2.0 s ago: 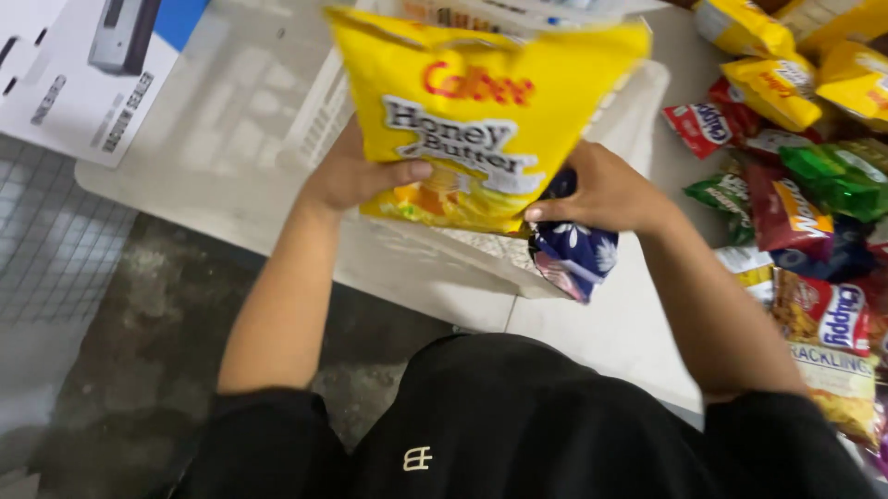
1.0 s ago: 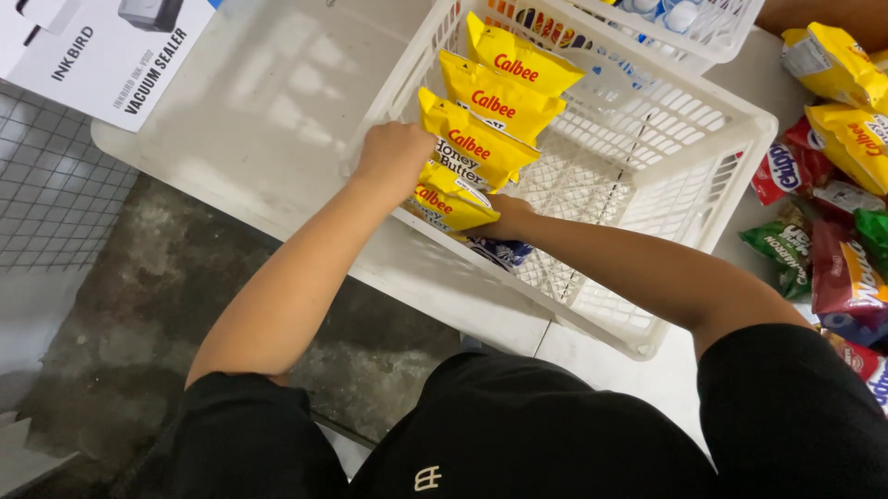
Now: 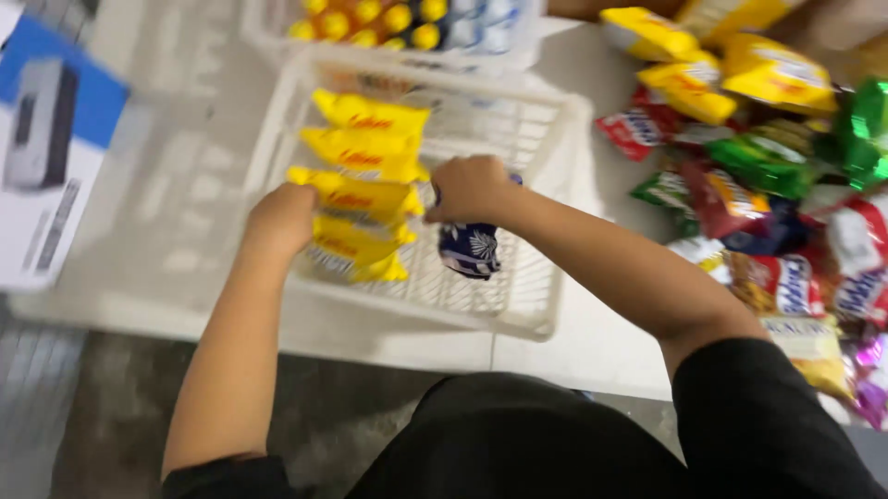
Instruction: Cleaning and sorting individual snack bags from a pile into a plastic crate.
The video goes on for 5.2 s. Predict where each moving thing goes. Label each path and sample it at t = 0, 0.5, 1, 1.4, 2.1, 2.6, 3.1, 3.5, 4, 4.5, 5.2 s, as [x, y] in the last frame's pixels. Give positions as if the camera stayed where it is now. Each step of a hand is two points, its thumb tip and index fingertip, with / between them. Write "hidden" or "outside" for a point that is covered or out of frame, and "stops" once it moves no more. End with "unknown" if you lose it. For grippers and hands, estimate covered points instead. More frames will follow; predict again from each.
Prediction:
navy leaf-patterned cloth: [470, 241] [668, 314] [661, 326] [643, 326] [725, 296] outside [762, 235] [850, 219] [829, 211] [820, 226] [851, 228]
yellow Calbee Honey Butter chip bag: [774, 75] [774, 75] [796, 42] [776, 41] [733, 109] [726, 216] [693, 268] [668, 268] [643, 268] [647, 283] [712, 270]
left hand: [301, 214]/[313, 205] [648, 102]/[665, 87] [783, 29]/[730, 42] [765, 46]/[747, 47] [676, 151]/[700, 119] [721, 252]/[709, 187] [693, 295]/[677, 218] [665, 303]/[657, 227] [635, 303]/[631, 213] [634, 321]/[632, 213] [655, 241]/[663, 239]
right hand: [434, 221]/[453, 197] [672, 280]/[680, 264] [652, 343]/[654, 318] [661, 341]/[646, 323] [731, 317]/[751, 283] [819, 243]/outside [695, 257]/[773, 208] [768, 237]/[858, 191] [774, 221]/[848, 176] [776, 238]/[853, 187] [831, 241]/[867, 229]

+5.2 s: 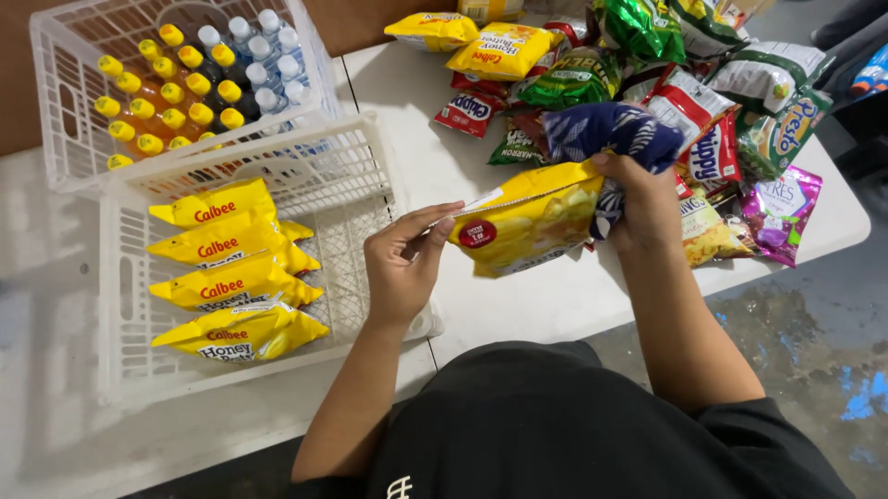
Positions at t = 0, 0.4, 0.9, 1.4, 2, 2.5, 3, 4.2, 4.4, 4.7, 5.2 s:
navy leaf-patterned cloth: [610, 141] [491, 204] [506, 220] [599, 190] [530, 213] [599, 181] [553, 201] [589, 132] [620, 179] [643, 211] [631, 199]
yellow Calbee Honey Butter chip bag: [531, 219] [564, 223] [489, 246] [518, 233] [505, 247] [503, 232] [531, 267] [485, 206] [487, 205] [497, 206] [558, 186]
left hand: [454, 217]/[461, 212] [470, 233]/[475, 209] [463, 221]/[473, 219] [474, 212]/[476, 213] [496, 213]/[500, 220] [444, 207]/[447, 210] [535, 244]/[497, 242] [422, 207]/[445, 209] [385, 197]/[415, 200] [399, 192]/[426, 201] [523, 195]/[475, 111]
right hand: [601, 157]/[623, 137] [476, 302]/[473, 196] [489, 260]/[481, 199] [577, 222]/[580, 170] [514, 244]/[511, 194] [579, 207]/[585, 166] [535, 218]/[525, 192] [560, 164]/[582, 133] [611, 170]/[614, 137] [599, 186]/[599, 151] [607, 196]/[612, 185]

